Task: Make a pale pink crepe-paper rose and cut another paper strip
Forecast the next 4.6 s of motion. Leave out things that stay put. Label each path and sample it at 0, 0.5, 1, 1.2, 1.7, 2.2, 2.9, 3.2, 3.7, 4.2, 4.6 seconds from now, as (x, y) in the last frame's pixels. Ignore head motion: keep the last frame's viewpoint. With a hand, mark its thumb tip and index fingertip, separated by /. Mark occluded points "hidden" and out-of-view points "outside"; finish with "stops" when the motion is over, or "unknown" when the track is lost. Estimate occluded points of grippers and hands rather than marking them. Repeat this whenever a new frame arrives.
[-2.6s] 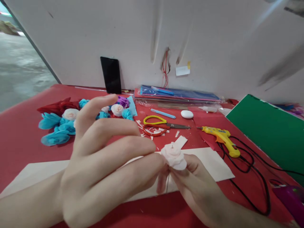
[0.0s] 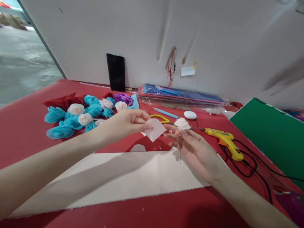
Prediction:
pale pink crepe-paper rose on wire stem: (182, 125) (185, 170) (191, 174) (189, 171) (182, 161) (180, 159) (179, 135) (177, 139) (175, 146) (173, 145) (170, 140)
pale pink crepe-paper petal: (155, 129) (175, 149) (184, 152) (185, 151) (176, 144) (172, 145) (172, 148) (169, 153) (168, 165) (166, 162) (161, 155)
left hand: (155, 125)/(150, 125) (173, 143)/(172, 147) (182, 156)/(202, 157) (177, 156)/(186, 168) (168, 151)/(172, 141) (164, 147)/(164, 137) (166, 146)/(179, 134) (175, 152)/(192, 156) (181, 159)/(182, 185) (177, 154)/(179, 177) (171, 152)/(178, 147)
right hand: (179, 129)/(175, 135) (183, 160)/(174, 157) (189, 161)/(178, 163) (186, 159)/(180, 166) (184, 154)/(176, 167) (181, 157)/(180, 152) (177, 142)/(178, 148) (175, 148)/(177, 156) (177, 153)/(175, 168) (176, 153)/(173, 172) (176, 150)/(178, 152)

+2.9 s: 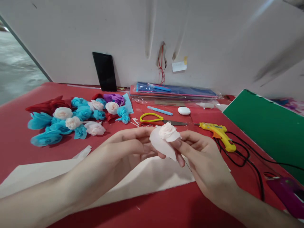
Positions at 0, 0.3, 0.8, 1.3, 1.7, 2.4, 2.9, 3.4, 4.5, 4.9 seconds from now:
pale pink crepe-paper rose on wire stem: (168, 132) (166, 136) (163, 143) (161, 142) (159, 137) (164, 143) (159, 141) (162, 144) (167, 151) (170, 154)
pale pink crepe-paper petal: (162, 145) (159, 151) (157, 163) (156, 160) (152, 154) (154, 160) (151, 161) (154, 167) (156, 177) (158, 178)
left hand: (155, 144)/(168, 131) (165, 149)/(181, 152) (170, 156)/(171, 182) (166, 151)/(168, 174) (162, 149)/(168, 144) unknown
right hand: (167, 139)/(168, 145) (164, 146)/(167, 153) (165, 151)/(163, 166) (164, 150)/(162, 169) (166, 147)/(167, 149) (174, 147)/(172, 148) (164, 156)/(157, 173) (165, 155)/(160, 172) (162, 166)/(164, 190) (165, 168)/(160, 187)

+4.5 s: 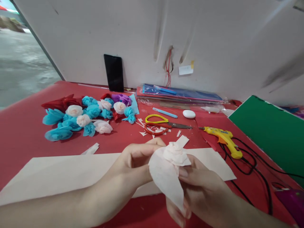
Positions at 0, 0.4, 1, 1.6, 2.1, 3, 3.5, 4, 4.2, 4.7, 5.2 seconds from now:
pale pink crepe-paper rose on wire stem: (176, 153) (179, 156) (179, 153) (187, 150) (182, 151) (173, 154) (173, 155) (173, 157) (173, 160) (172, 163) (173, 177)
pale pink crepe-paper petal: (166, 177) (167, 179) (166, 170) (187, 171) (179, 174) (168, 183) (168, 186) (164, 184) (163, 185) (163, 166) hidden
right hand: (172, 168)/(173, 190) (175, 169)/(169, 188) (172, 169)/(162, 183) (184, 159)/(186, 192) (181, 161)/(181, 193) (170, 164)/(168, 192) (169, 166)/(165, 187) (168, 169)/(163, 183) (166, 169)/(162, 192) (166, 175)/(161, 175) (180, 181)/(182, 187)

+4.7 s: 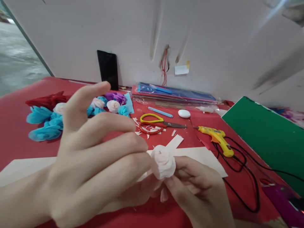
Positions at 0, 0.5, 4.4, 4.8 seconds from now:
pale pink crepe-paper rose on wire stem: (164, 162) (164, 176) (159, 191) (167, 203)
pale pink crepe-paper petal: (155, 166) hidden (161, 169) (169, 184)
left hand: (155, 166)/(140, 168) (150, 171)/(151, 176) (162, 144)/(162, 162) (167, 168)/(178, 194)
right hand: (158, 175)/(153, 175) (172, 180)/(174, 187) (171, 178)/(160, 182) (172, 181)/(161, 188)

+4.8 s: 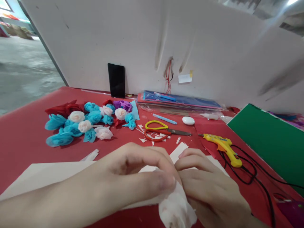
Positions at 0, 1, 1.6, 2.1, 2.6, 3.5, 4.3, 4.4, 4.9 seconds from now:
pale pink crepe-paper rose on wire stem: (176, 212) (182, 157) (187, 148) (193, 148) (189, 144) (187, 145) (188, 142) (187, 141) (192, 143)
pale pink crepe-paper petal: (177, 193) (167, 164) (172, 151) (181, 154) (188, 158) (186, 162) (183, 151) (182, 150) (185, 151)
left hand: (175, 177)/(186, 203) (170, 153)/(188, 147) (168, 155)/(174, 137) (170, 171)/(177, 140) (157, 169)/(194, 161) (143, 174)/(174, 166) (157, 169)/(172, 172) (157, 173)/(170, 171) (151, 181)/(184, 169)
right hand: (180, 190)/(168, 197) (173, 166)/(168, 162) (179, 156)/(177, 156) (182, 161)/(178, 153) (185, 159)/(181, 167) (179, 160)/(186, 180) (180, 166)/(179, 167) (185, 162)/(180, 166) (183, 157)/(184, 167)

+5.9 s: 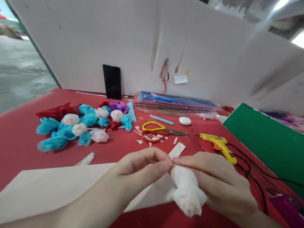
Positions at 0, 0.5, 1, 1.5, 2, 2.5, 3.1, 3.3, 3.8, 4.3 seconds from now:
pale pink crepe-paper rose on wire stem: (189, 198) (188, 211) (186, 205) (185, 201) (183, 207) (172, 211) (176, 193) (180, 163) (176, 158) (173, 157)
pale pink crepe-paper petal: (183, 177) (183, 193) (176, 185) (177, 181) (178, 187) (172, 197) (170, 178) (170, 156) (166, 154) (164, 153)
left hand: (167, 163)/(171, 168) (177, 185)/(168, 196) (170, 181)/(169, 190) (173, 174)/(169, 184) (185, 185)/(180, 191) (173, 182)/(176, 201) (165, 163)/(175, 178) (157, 154)/(166, 152) (171, 163)/(175, 150) (168, 159)/(167, 148)
right hand: (183, 178)/(173, 176) (203, 202)/(171, 188) (197, 195)/(172, 176) (205, 194)/(178, 179) unknown

